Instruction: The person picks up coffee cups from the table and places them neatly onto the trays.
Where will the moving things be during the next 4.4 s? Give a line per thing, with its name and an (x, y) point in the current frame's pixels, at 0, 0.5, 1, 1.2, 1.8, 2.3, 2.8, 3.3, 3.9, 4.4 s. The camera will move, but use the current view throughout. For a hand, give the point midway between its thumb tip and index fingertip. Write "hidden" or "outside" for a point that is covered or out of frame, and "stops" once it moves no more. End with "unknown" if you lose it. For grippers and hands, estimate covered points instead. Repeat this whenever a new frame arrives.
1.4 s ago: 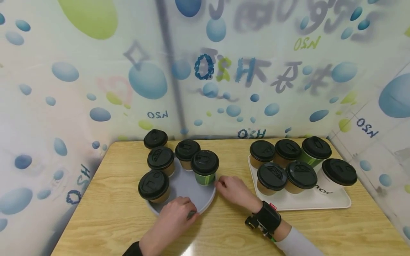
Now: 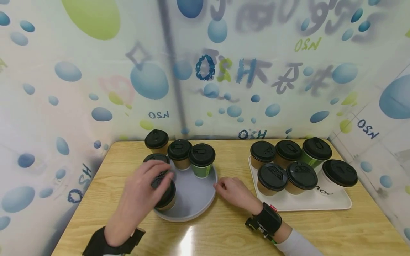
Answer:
brown coffee cup with black lid: (158, 142) (158, 142) (159, 143) (159, 142) (156, 141) (139, 136) (140, 131) (155, 140) (189, 169) (195, 186)
left hand: (168, 171) (144, 135) (158, 134) (160, 135) (155, 136) (138, 130) (134, 125) (152, 134) (189, 167) (198, 187)

